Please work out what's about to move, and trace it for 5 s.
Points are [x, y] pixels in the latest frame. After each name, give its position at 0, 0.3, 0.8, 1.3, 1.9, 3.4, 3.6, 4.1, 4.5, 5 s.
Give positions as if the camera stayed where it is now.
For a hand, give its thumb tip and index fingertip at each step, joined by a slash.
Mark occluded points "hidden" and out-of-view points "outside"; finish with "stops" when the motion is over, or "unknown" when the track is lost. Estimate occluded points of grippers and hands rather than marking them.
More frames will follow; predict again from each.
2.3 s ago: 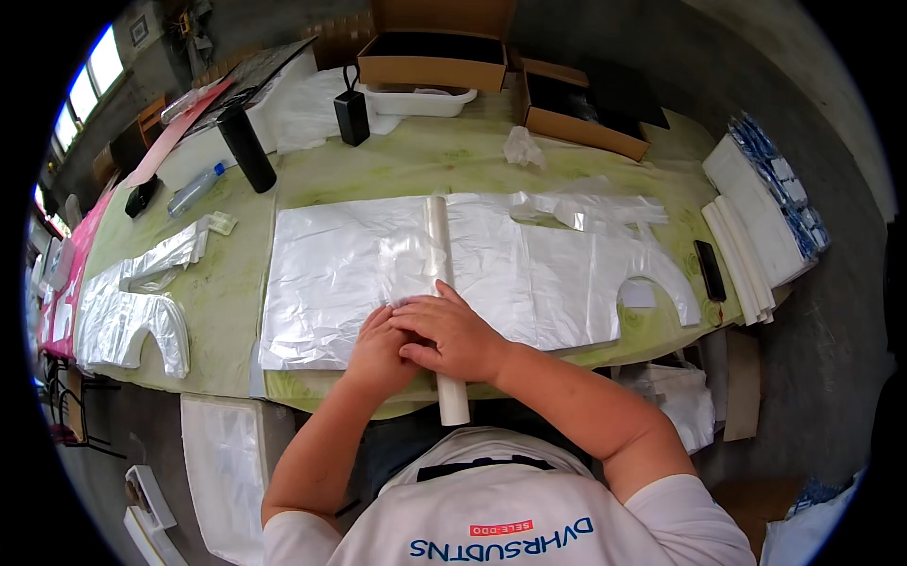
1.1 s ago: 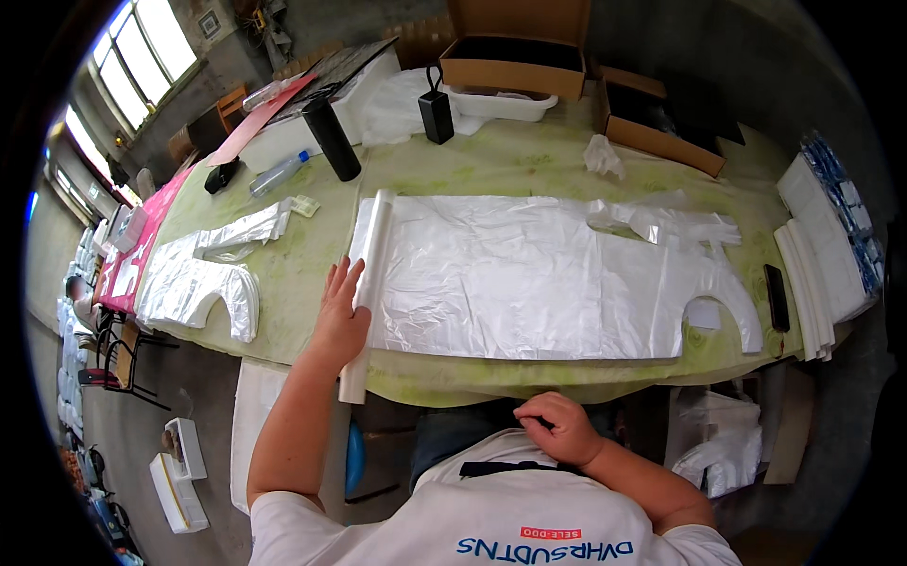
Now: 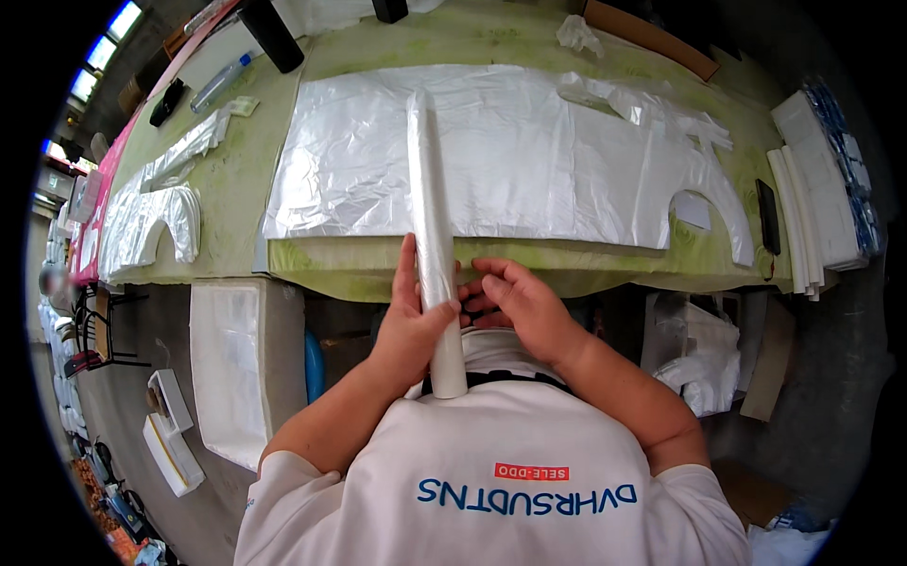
white rolling tube: [434, 241] [433, 238] [494, 216] [548, 247] [541, 239] [574, 213] [549, 133] [574, 112] stops
thin white plastic apron: [431, 219] [431, 222] [485, 194] [535, 221] [526, 215] [497, 202] [503, 200] [502, 200] [494, 190] [499, 179]
left hand: [455, 305]/[409, 239] [467, 345]/[399, 272] [484, 336]/[443, 244] [488, 146]/[468, 121] [468, 119]/[466, 128] [472, 295]/[513, 212] [480, 288]/[526, 224] [491, 261]/[525, 228] [498, 255]/[507, 198] [499, 225]/[498, 163]
right hand: [488, 279]/[472, 269] [442, 269]/[437, 280] [514, 258]/[496, 265] [578, 311]/[562, 303] [570, 296]/[552, 291] [641, 291]/[651, 248] [612, 177]/[616, 144] [552, 255]/[543, 205] [517, 227]/[520, 212] [520, 184]/[525, 184]

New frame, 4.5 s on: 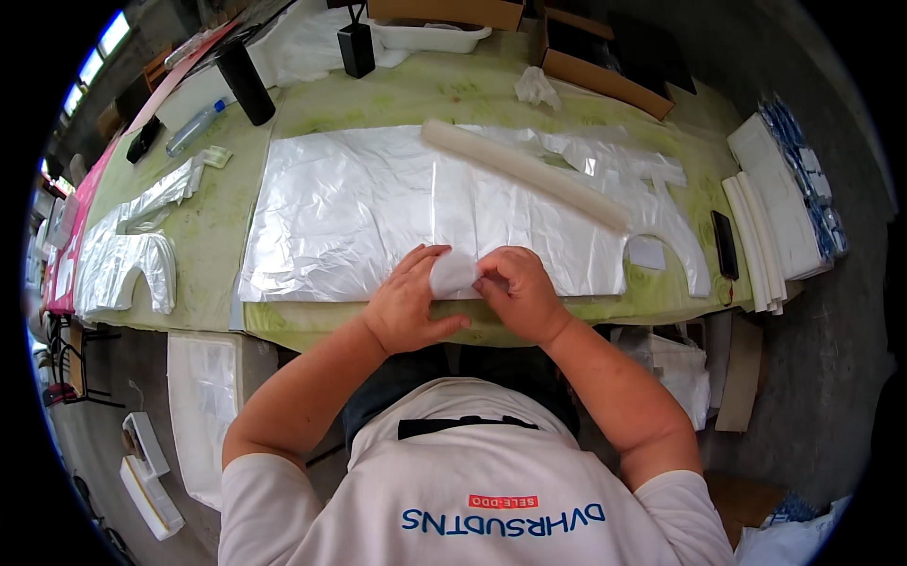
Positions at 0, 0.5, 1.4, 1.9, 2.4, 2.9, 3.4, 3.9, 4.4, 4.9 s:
thin white plastic apron: [455, 255] [460, 242] [463, 283] [460, 254] [467, 264] [451, 320] [452, 359] [241, 353] [236, 402] [234, 380]
left hand: [461, 315]/[467, 262] [461, 286]/[458, 228] [440, 321]/[461, 268] [439, 273]/[429, 271] [468, 292]/[469, 240] [446, 336]/[454, 333] [435, 369]/[414, 347] [231, 372]/[230, 358] [233, 422]/[233, 410] [242, 402]/[238, 396]
right hand: [478, 288]/[480, 274] [479, 245]/[485, 243] [507, 301]/[496, 281] [478, 267]/[489, 268] [480, 266]/[485, 237] [475, 335]/[463, 293] [464, 343]/[466, 327] [462, 356]/[459, 344] [443, 366]/[438, 358] [471, 352]/[467, 345]

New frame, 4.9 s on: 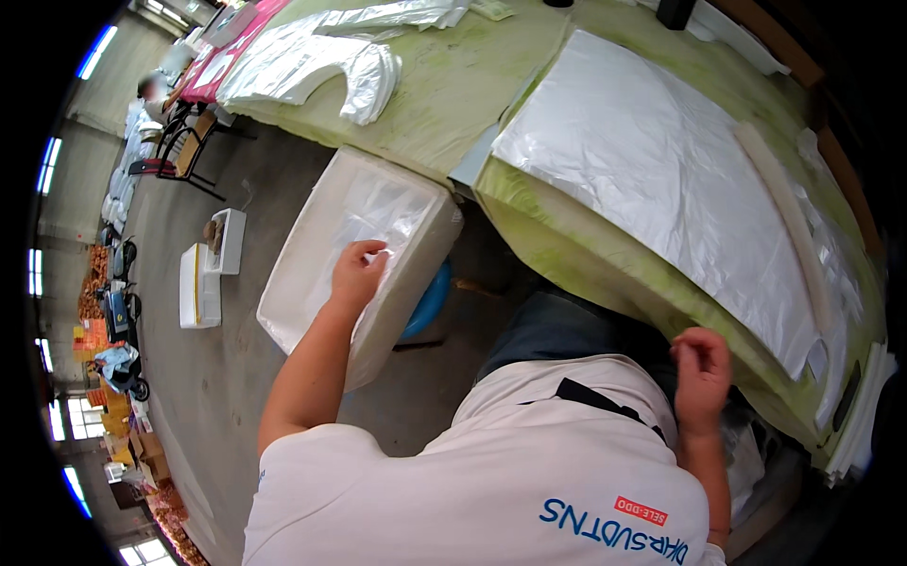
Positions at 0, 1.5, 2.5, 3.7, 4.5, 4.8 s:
white rolling tube: [796, 219] [796, 219] [796, 219] [796, 219] [796, 219] [752, 261]
thin white plastic apron: [709, 195] [727, 246] [726, 248] [742, 263] [731, 244] [758, 254]
left hand: [384, 257]/[382, 248] [772, 338]/[778, 319] [778, 318]/[773, 311] [823, 265]/[817, 257] [725, 245]/[755, 203] [717, 263]/[748, 222]
right hand: [681, 347]/[685, 340] [721, 378]/[731, 349] [777, 388]/[792, 381] [788, 311]/[813, 284] [810, 365]/[814, 361] [734, 344]/[756, 321]

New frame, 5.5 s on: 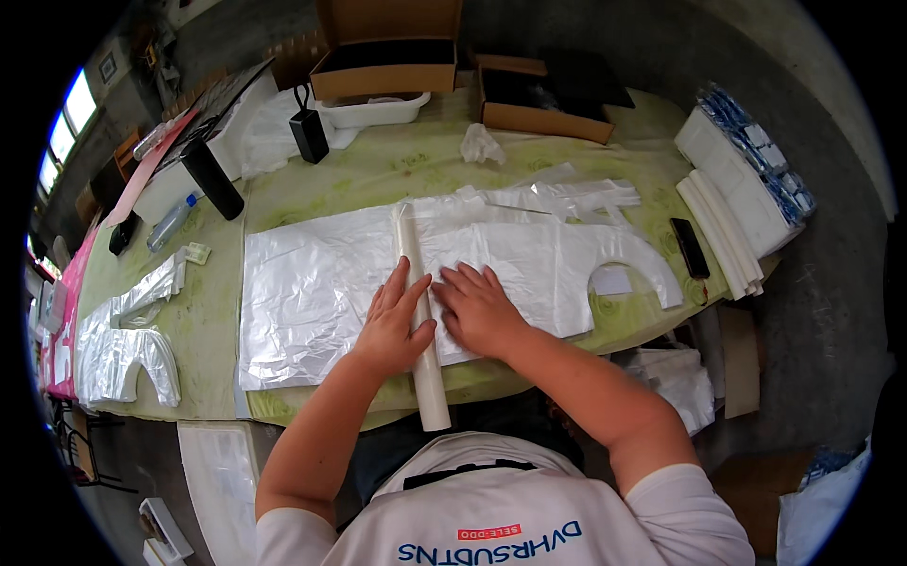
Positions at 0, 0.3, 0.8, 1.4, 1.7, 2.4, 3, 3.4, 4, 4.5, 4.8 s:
white rolling tube: [419, 311] [414, 315] [417, 315] [422, 312] [420, 314] [350, 322] [260, 331] [248, 331] [278, 317] [420, 320] [463, 345]
thin white plastic apron: [455, 289] [448, 287] [447, 285] [445, 285] [406, 289] [342, 297] [259, 313] [248, 312] [271, 292] [409, 295] [447, 325]
left hand: [430, 327]/[427, 278] [424, 332]/[424, 282] [426, 333]/[425, 284] [431, 323]/[429, 277] [390, 346]/[394, 331] [348, 314]/[342, 312] [284, 333]/[247, 297] [261, 325]/[232, 300] [288, 308]/[260, 278] [436, 311]/[395, 271] [397, 283]/[370, 249]
right hand: [449, 315]/[441, 285] [428, 248]/[432, 210] [644, 200]/[655, 195] [446, 292]/[442, 243] [400, 361]/[382, 322] [458, 393]/[448, 386] [471, 419]/[460, 416] [470, 423]/[459, 420] [467, 410]/[457, 400] [448, 412]/[441, 353] [511, 424]/[503, 365]

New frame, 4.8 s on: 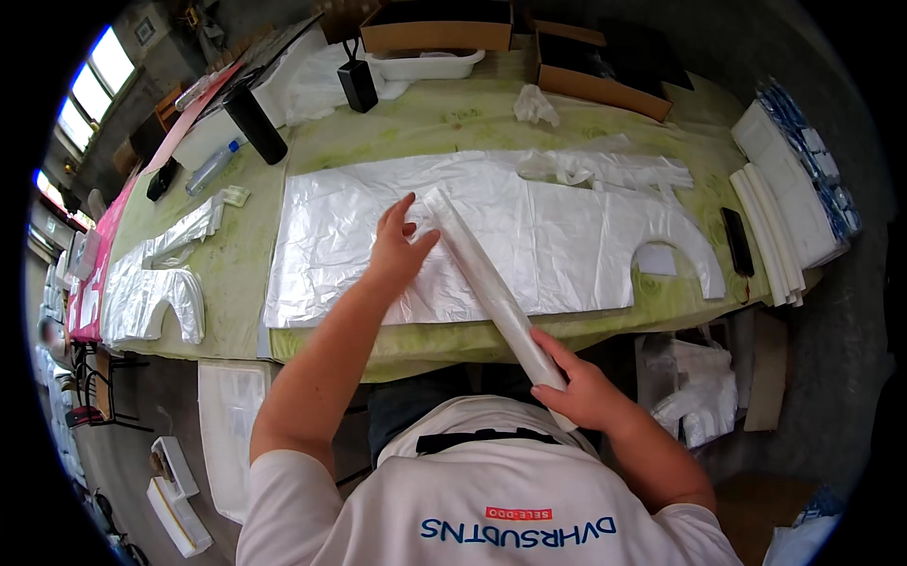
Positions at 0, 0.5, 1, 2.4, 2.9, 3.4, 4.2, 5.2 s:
white rolling tube: [497, 303] [495, 306] [493, 305] [488, 309] [585, 422] [561, 299] [523, 182] [536, 192]
thin white plastic apron: [483, 282] [480, 287] [477, 284] [471, 284] [463, 276] [459, 271] [461, 276] [458, 281]
left hand: [436, 234]/[412, 198] [437, 206]/[426, 219] [439, 202]/[419, 215] [422, 200]/[418, 205] [431, 197]/[419, 188] [464, 356]/[481, 288] [455, 343]/[482, 291] [447, 318]/[439, 267]
right hand: [535, 393]/[536, 329] [534, 388]/[529, 326] [530, 388]/[525, 329] [517, 389]/[524, 324] [632, 480]/[633, 442] [621, 369]/[627, 325] [556, 211]/[547, 179] [484, 307]/[488, 302]

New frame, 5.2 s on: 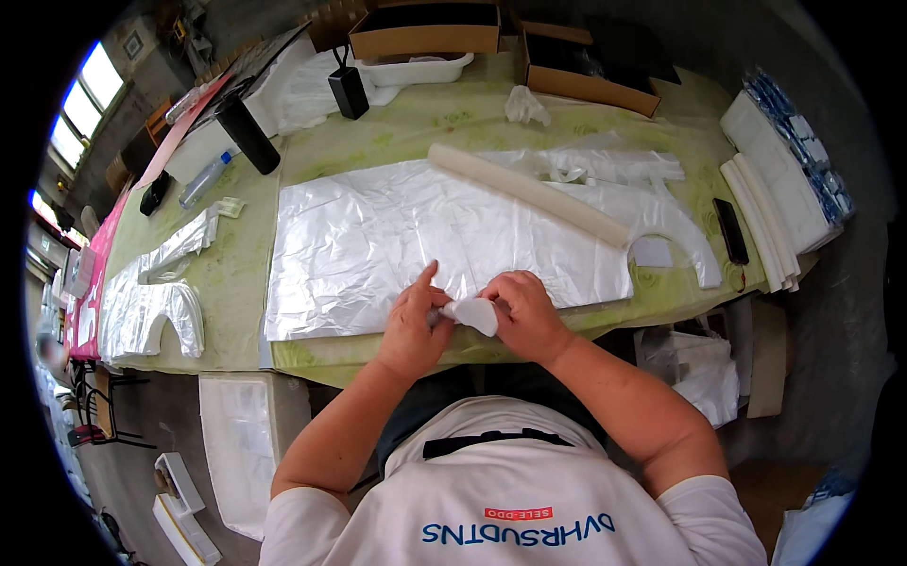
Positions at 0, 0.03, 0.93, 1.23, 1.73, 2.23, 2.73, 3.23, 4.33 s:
thin white plastic apron: [458, 283] [458, 281] [457, 276] [463, 312] [456, 291] [459, 279] [458, 276] [478, 383] [249, 465]
left hand: [449, 320]/[439, 270] [448, 317]/[432, 266] [482, 318]/[453, 257] [455, 354]/[464, 304] [439, 309]/[431, 305] [453, 297]/[445, 271] [463, 367]/[459, 351] [473, 369]/[479, 357] [236, 474]/[238, 467]
right hand: [485, 308]/[489, 303] [484, 305]/[489, 300] [472, 287]/[479, 265] [496, 338]/[492, 315] [481, 304]/[484, 295] [479, 288]/[488, 286] [480, 289]/[476, 253] [492, 374]/[492, 336] [470, 388]/[461, 374]

